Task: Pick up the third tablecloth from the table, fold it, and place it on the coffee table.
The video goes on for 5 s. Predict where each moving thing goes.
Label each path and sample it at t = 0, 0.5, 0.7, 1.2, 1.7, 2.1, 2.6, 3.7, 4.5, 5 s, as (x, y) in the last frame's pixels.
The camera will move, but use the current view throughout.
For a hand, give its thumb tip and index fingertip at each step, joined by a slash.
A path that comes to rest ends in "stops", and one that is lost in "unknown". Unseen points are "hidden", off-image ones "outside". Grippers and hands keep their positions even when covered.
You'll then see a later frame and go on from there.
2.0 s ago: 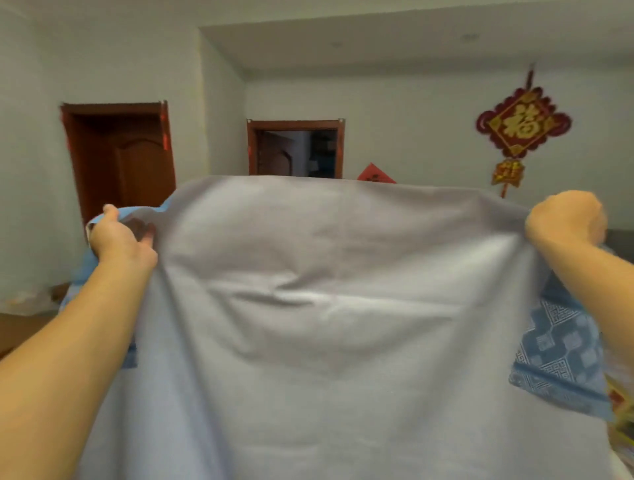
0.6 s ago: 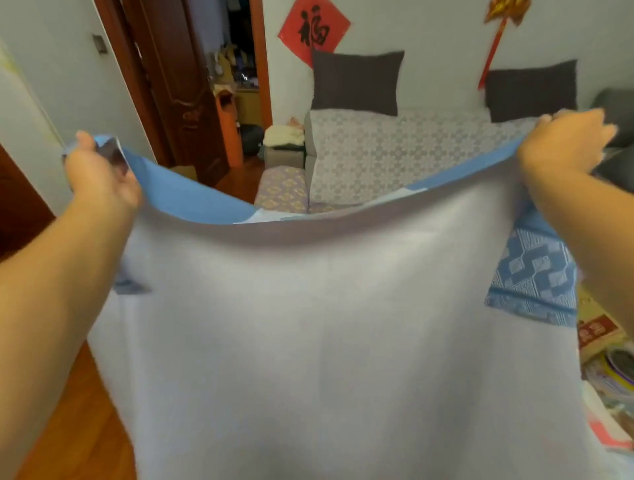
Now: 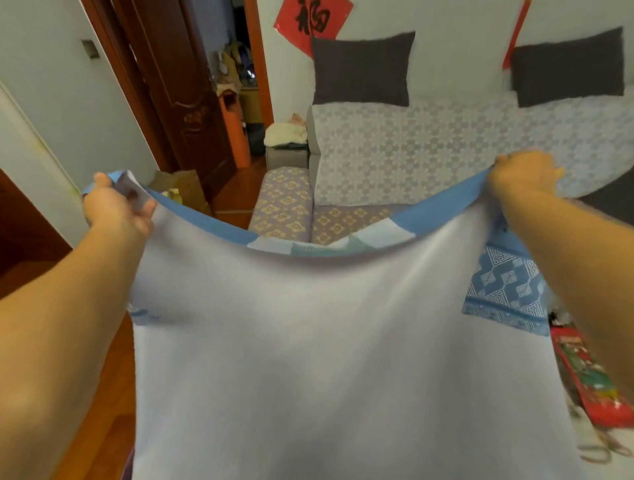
blue patterned tablecloth with white backing: (337, 386) (326, 430) (320, 457) (320, 457) outside (354, 380) (333, 384) (352, 435) (343, 432) (343, 432)
left hand: (104, 174)/(116, 176) (258, 339)/(242, 324) outside/(262, 462) outside outside (533, 467)/(518, 448) (501, 448)/(493, 436) outside outside outside
right hand: (508, 158)/(516, 171) (412, 323)/(423, 316) outside outside outside outside outside outside outside outside

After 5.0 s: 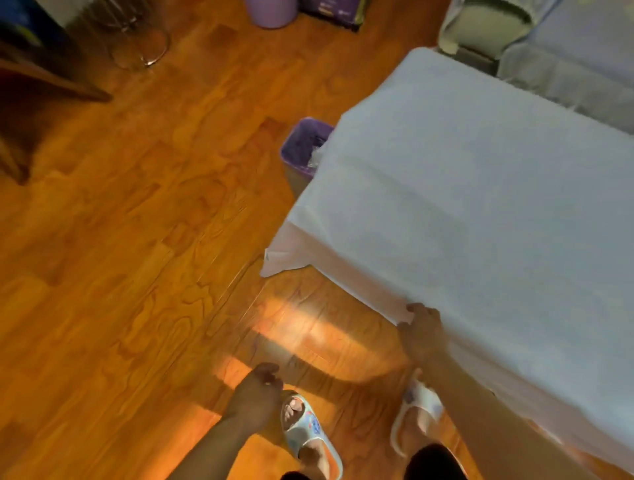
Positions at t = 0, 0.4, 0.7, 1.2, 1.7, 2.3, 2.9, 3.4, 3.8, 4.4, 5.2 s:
blue patterned tablecloth with white backing: (485, 238) (485, 238) (485, 238) (358, 211) (343, 258) (360, 241) (218, 257) (246, 222) (202, 190) (412, 171) outside
left hand: (277, 384)/(282, 373) (258, 303)/(259, 301) (266, 262)/(251, 247) (256, 279)/(253, 285) (227, 278)/(239, 284) (240, 342)/(259, 353) outside outside outside outside outside
right hand: (403, 326)/(406, 309) (322, 283)/(324, 276) (289, 262)/(290, 255) (263, 302)/(261, 302) (262, 335)/(264, 327) (225, 330)/(247, 319) (202, 359)/(216, 343) (230, 437)/(237, 425) (220, 458)/(236, 455) (466, 468)/(472, 475) outside

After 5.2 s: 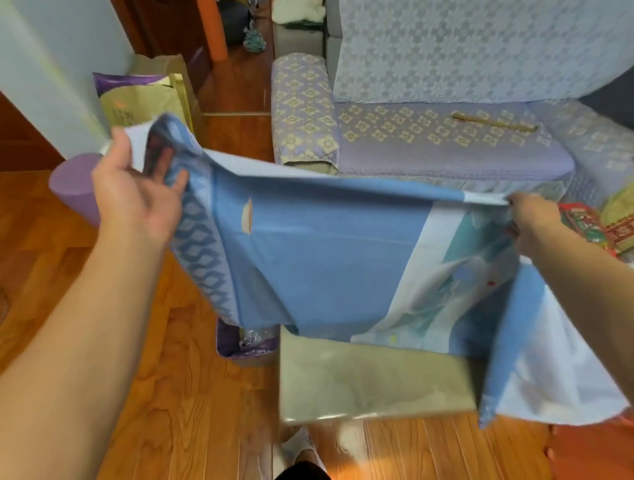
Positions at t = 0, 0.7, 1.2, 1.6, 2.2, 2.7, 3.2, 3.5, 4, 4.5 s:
blue patterned tablecloth with white backing: (396, 277) (435, 255) (431, 271) (431, 279) (475, 261) (452, 264) (468, 261) (462, 262) (454, 262) (467, 249)
left hand: (126, 134)/(148, 132) (331, 310)/(336, 307) (429, 333)/(398, 343) (422, 351)/(398, 362) (482, 282)/(492, 278) (541, 261)/(527, 247) (450, 333)/(454, 322) (455, 356)/(458, 335) (479, 340)/(466, 336) (406, 291)/(397, 291)
right hand: (506, 199)/(507, 201) (438, 266)/(431, 265) (565, 335)/(563, 339) (562, 341)/(574, 317) (587, 345)/(586, 342) (615, 328)/(617, 333) (618, 321)/(620, 331) (618, 326)/(623, 340) (586, 326)/(585, 334) (621, 287)/(609, 281)

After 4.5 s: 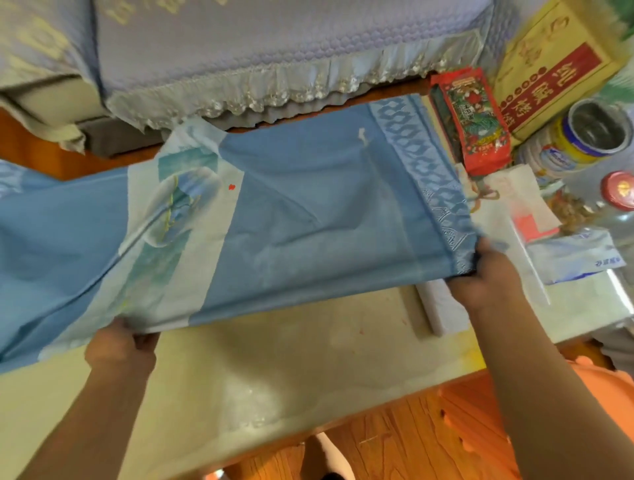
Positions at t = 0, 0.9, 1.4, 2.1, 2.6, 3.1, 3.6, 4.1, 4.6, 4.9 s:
blue patterned tablecloth with white backing: (208, 223) (233, 279) (176, 302) (101, 360) (99, 379) outside outside outside outside hidden
left hand: (124, 319)/(130, 312) (197, 431)/(207, 436) outside outside outside outside outside outside outside unknown
right hand: (476, 234)/(462, 223) (374, 342)/(374, 341) (228, 401)/(243, 399) (219, 443)/(217, 444) (227, 456)/(252, 452) outside outside outside outside unknown

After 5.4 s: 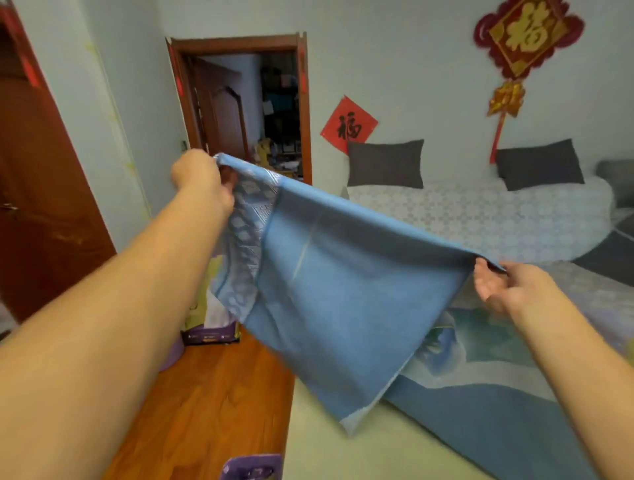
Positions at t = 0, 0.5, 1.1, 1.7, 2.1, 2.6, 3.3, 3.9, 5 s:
blue patterned tablecloth with white backing: (406, 327) (441, 269) (449, 293) outside (382, 460) outside outside outside (376, 474)
left hand: (202, 159)/(215, 158) (280, 117)/(286, 119) (224, 292)/(236, 286) outside outside outside outside outside outside
right hand: (498, 273)/(485, 267) (534, 160)/(523, 166) (552, 279)/(547, 276) outside outside outside (330, 422)/(333, 411) (321, 410)/(328, 402) (359, 467)/(352, 448)

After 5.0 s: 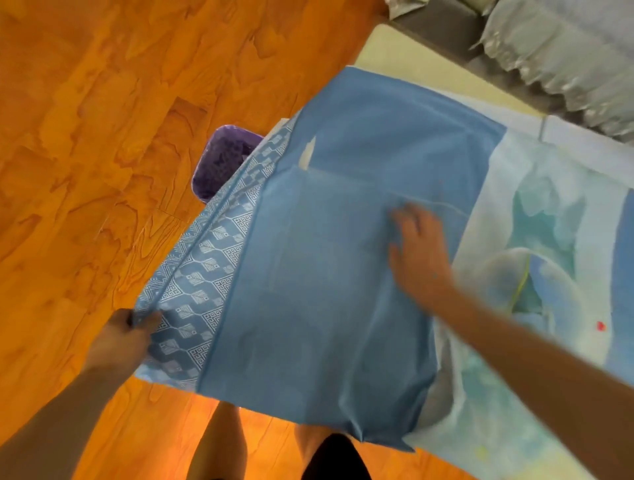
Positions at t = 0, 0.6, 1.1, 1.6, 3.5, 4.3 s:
blue patterned tablecloth with white backing: (426, 277) (426, 318) (455, 286) outside (601, 381) (624, 357)
left hand: (159, 313)/(147, 327) (20, 248)/(1, 273) (375, 414)/(385, 420) (428, 354)/(417, 304) (553, 379)/(542, 390) (589, 316)/(588, 263)
right hand: (402, 249)/(406, 219) (466, 453)/(448, 429) (464, 428)/(450, 410) outside outside outside

